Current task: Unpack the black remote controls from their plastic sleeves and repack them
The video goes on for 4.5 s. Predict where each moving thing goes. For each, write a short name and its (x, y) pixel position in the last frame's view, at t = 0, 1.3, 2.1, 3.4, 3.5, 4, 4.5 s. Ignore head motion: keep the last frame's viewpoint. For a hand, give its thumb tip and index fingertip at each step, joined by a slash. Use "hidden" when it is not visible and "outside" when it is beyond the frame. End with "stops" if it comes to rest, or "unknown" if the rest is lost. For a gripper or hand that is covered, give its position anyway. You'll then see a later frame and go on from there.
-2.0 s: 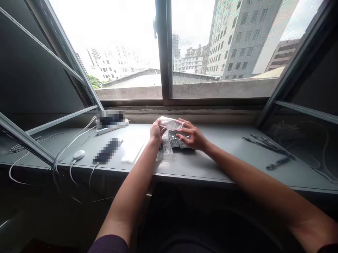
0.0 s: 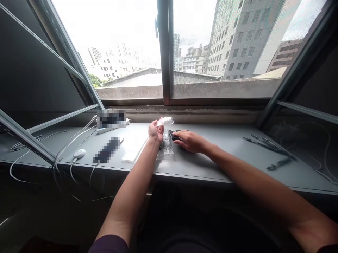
black remote control: (175, 138) (191, 122) (190, 124) (186, 128) (186, 128) (184, 125) (177, 130)
right hand: (175, 143)/(170, 137) (185, 127)/(187, 123) (195, 119)/(190, 121) (182, 131)/(182, 125) (182, 131)/(182, 125) (184, 125)/(181, 120) (179, 132)/(176, 127)

